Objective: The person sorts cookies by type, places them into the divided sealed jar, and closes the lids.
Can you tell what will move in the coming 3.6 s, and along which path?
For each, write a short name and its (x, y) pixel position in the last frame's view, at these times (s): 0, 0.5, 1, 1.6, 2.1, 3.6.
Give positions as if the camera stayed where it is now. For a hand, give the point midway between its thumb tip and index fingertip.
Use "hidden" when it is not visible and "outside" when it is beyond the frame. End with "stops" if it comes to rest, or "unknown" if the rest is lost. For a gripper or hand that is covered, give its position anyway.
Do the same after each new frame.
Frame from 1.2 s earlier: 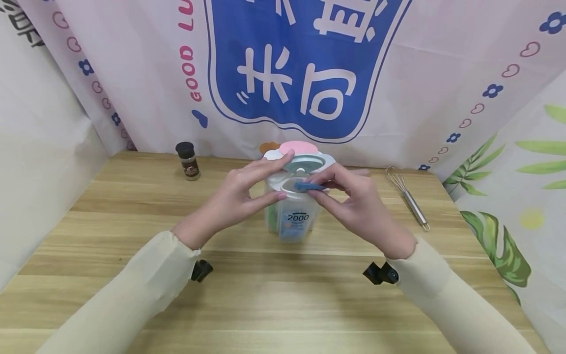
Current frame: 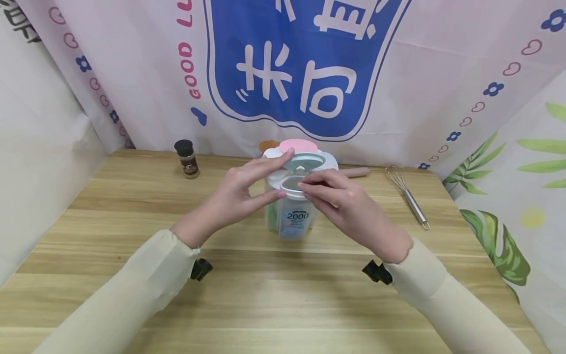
light blue jar flip lid: (304, 162) (304, 162) (304, 162) (303, 162) (305, 165) (301, 181)
left hand: (280, 176) (280, 176) (281, 176) (282, 173) (285, 164) (283, 183)
right hand: (297, 195) (297, 194) (320, 161) (311, 162) (313, 166) (309, 191)

